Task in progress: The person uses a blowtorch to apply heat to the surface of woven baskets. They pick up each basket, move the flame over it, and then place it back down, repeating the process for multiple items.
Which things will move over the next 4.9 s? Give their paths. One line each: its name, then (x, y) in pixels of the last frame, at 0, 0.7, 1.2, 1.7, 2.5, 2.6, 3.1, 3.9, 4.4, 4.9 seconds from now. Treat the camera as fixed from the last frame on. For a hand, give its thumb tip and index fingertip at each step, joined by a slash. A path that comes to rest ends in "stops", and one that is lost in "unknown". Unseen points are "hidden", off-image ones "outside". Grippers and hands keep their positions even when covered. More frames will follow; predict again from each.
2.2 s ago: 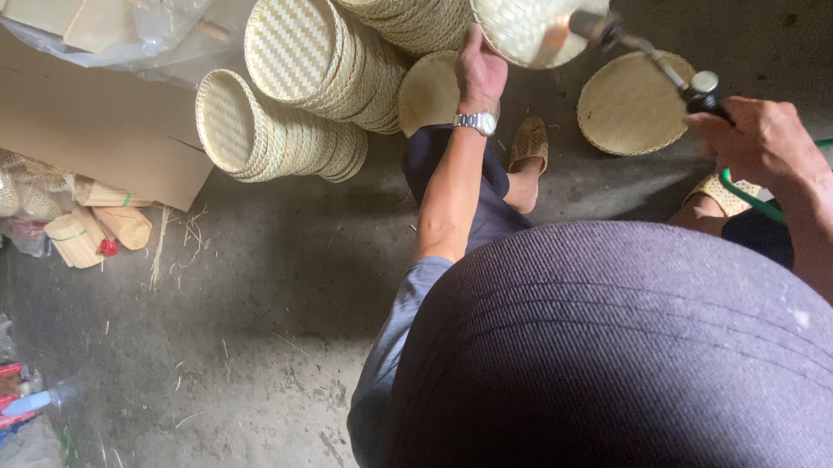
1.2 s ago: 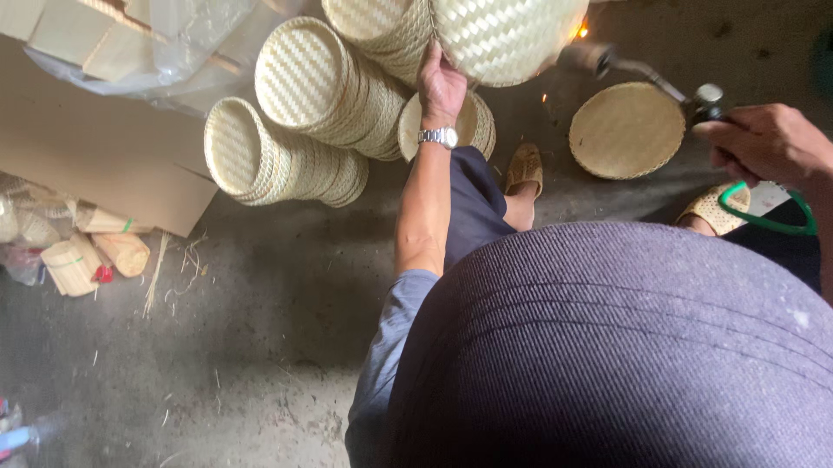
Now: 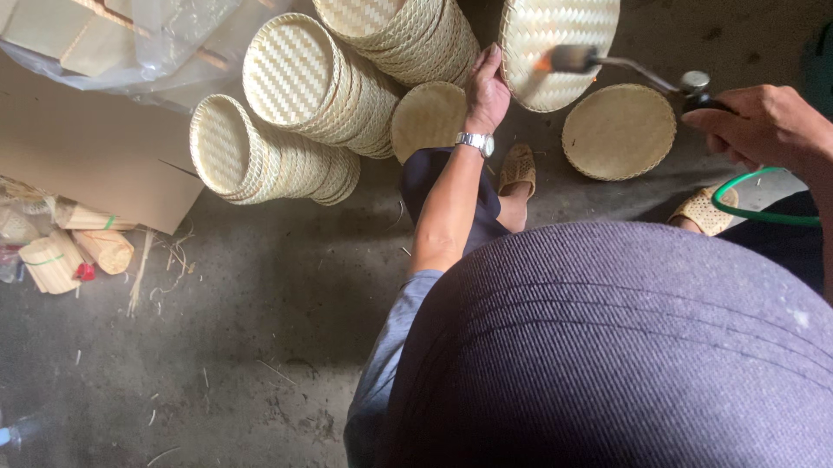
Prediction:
gas blowtorch with green hose: (666, 86) (661, 84) hidden hidden (722, 40) (718, 43) (681, 66) (663, 87) (771, 58) (761, 83)
round woven bamboo basket: (560, 42) (545, 58) (454, 131) (428, 126) stops
round woven bamboo basket: (620, 131) (620, 131) (620, 131) (620, 131) (610, 113) (602, 99) (570, 56) (513, 8) (487, 8) (575, 141)
left hand: (492, 50)/(502, 47) (485, 53)/(488, 41) (453, 143)/(455, 135) (497, 128)/(485, 117) (575, 148)/(568, 149) (567, 134)/(562, 135) (512, 61)/(499, 63) (478, 30)/(474, 39) (485, 22)/(474, 18) (547, 147)/(545, 142)

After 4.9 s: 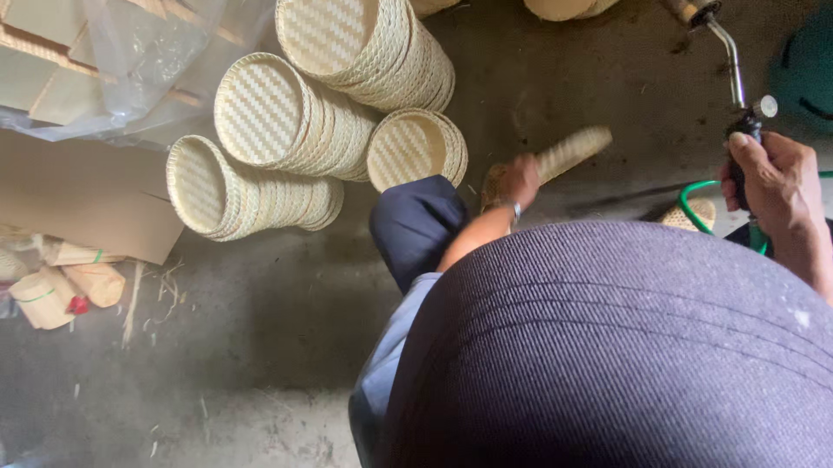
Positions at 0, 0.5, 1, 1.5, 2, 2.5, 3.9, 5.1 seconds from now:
gas blowtorch with green hose: (739, 99) (631, 118) (647, 87) (662, 72) (616, 73) (681, 65) (631, 108) (634, 117)
round woven bamboo basket: (560, 159) (490, 51) (487, 46) (501, 46) (548, 84) (574, 84) (541, 115) (500, 78)
left hand: (534, 163)/(532, 157) (474, 74)/(473, 76) (460, 79)/(459, 81) (461, 82)/(460, 89) (503, 110)/(497, 111) (556, 140)/(557, 134) (495, 109)/(491, 110) (454, 92)/(449, 93)
right hand: (736, 140)/(730, 174) (656, 151)/(648, 164) (655, 121)/(667, 140) (676, 103)/(684, 133) (641, 103)/(654, 127) (646, 101)/(659, 101) (640, 140)/(663, 154) (656, 140)/(671, 156)

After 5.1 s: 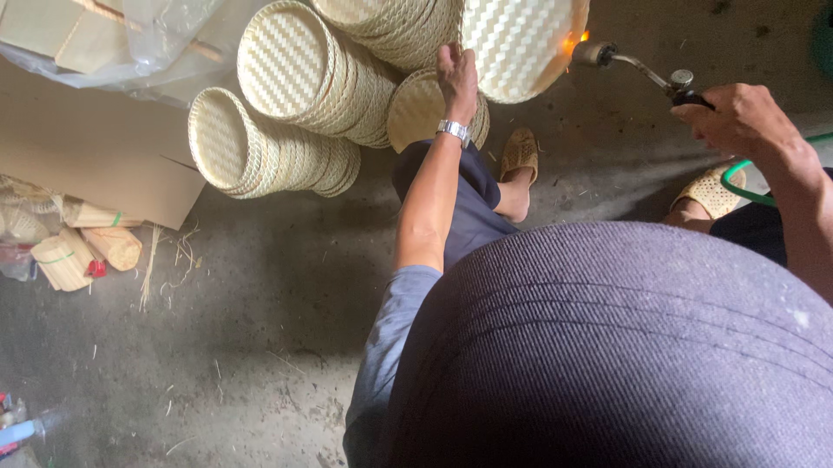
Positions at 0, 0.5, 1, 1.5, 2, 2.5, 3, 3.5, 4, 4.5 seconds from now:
gas blowtorch with green hose: (661, 82) (680, 59) (670, 52) (650, 66) (707, 61) (658, 79) (683, 56) (651, 85) (670, 70) (691, 32)
round woven bamboo basket: (523, 31) (532, 48) (557, 64) (571, 80) (590, 154) (572, 57) (551, 38) (515, 15) (501, 5) (529, 32)
left hand: (469, 50)/(464, 52) (479, 58)/(473, 61) (505, 64)/(503, 67) (532, 83)/(524, 57) (581, 158)/(578, 157) (518, 64)/(527, 64) (485, 59)/(493, 54) (468, 42)/(473, 33) (433, 34)/(442, 21) (454, 38)/(462, 34)
right hand: (683, 107)/(696, 125) (695, 87)/(704, 103) (687, 87)/(696, 108) (667, 101)/(680, 119) (717, 105)/(727, 130) (675, 118)/(685, 137) (692, 93)/(700, 121) (673, 125)/(686, 145) (696, 104)/(706, 131) (713, 62)/(722, 92)

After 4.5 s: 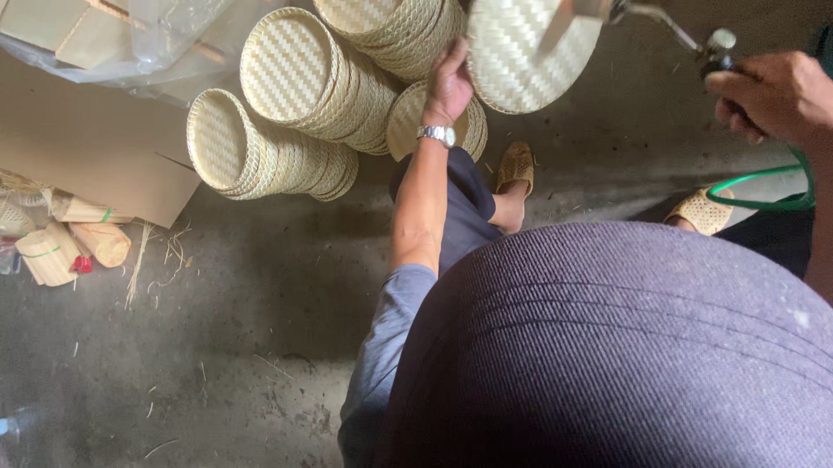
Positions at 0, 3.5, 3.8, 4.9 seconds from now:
gas blowtorch with green hose: (692, 44) hidden outside outside
round woven bamboo basket: (534, 42) (420, 117) stops
left hand: (460, 44)/(468, 41) (469, 103)/(462, 89) (556, 14)/(540, 24) outside
right hand: (714, 74)/(722, 102) (804, 66)/(789, 99) outside/(814, 39) outside

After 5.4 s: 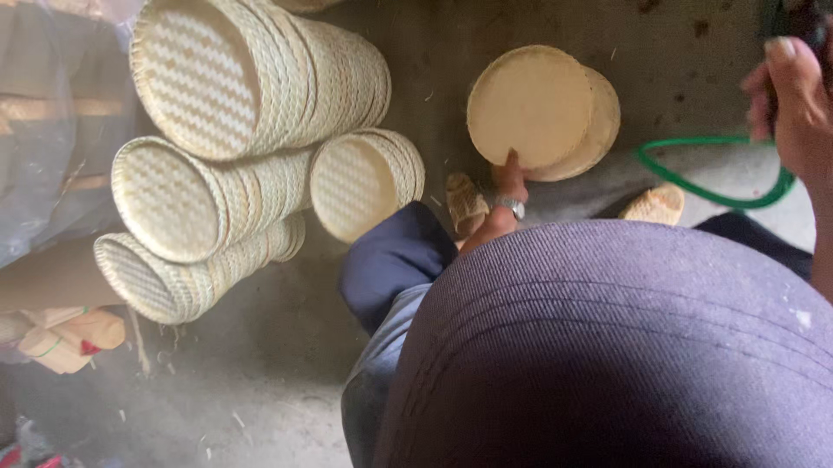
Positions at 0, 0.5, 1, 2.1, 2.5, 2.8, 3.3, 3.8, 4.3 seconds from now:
gas blowtorch with green hose: (804, 23) hidden hidden (751, 48) (745, 52) (748, 52) outside outside outside
small stack of woven baskets: (531, 108) (530, 123) (541, 131) (544, 119) (542, 105) (522, 93) (548, 123) stops
round woven bamboo basket: hidden hidden hidden (549, 29) (549, 29) (549, 29) (549, 29) (549, 29) outside
left hand: (514, 142)/(506, 137) (504, 148)/(499, 143) (501, 156)/(504, 136) (513, 143)/(517, 164) (508, 137)/(512, 140) (520, 127)/(508, 124) (565, 115)/(565, 96) (546, 30)/(543, 25) (521, 24)/(511, 18)
right hand: (782, 50)/(757, 90) (754, 83)/(739, 119) (753, 91)/(736, 123) (731, 69)/(731, 90) (728, 72)/(727, 93) (731, 76)/(730, 95) (785, 50)/(779, 78) (825, 25)/(791, 66) (813, 32)/(786, 74)

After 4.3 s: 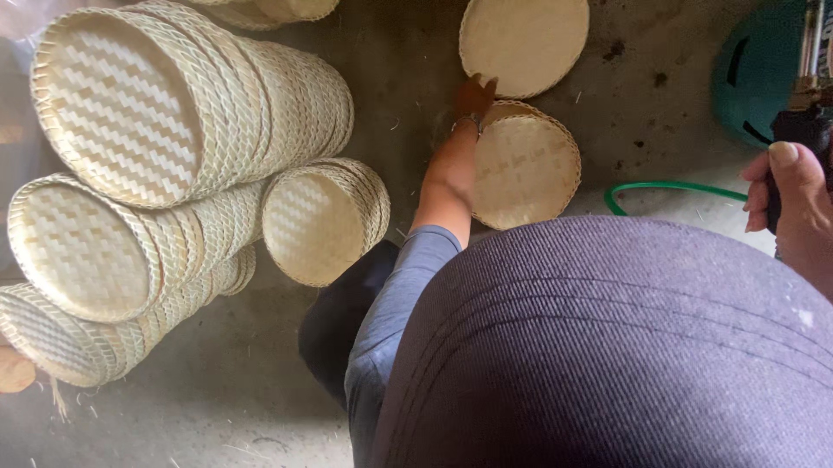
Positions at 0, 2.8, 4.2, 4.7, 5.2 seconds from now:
gas blowtorch with green hose: (807, 96) hidden (698, 294) (669, 287) (624, 290)
round woven bamboo basket: (523, 36) (416, 217) (503, 420) outside outside
left hand: (493, 80)/(483, 71) (445, 190)/(434, 194) (468, 271)/(449, 258) (430, 227)/(405, 216) (387, 230)/(362, 213)
right hand: (786, 153)/(756, 182) (697, 195)/(692, 205) (692, 350)/(705, 350) (680, 340)/(698, 341) (640, 341)/(664, 341)

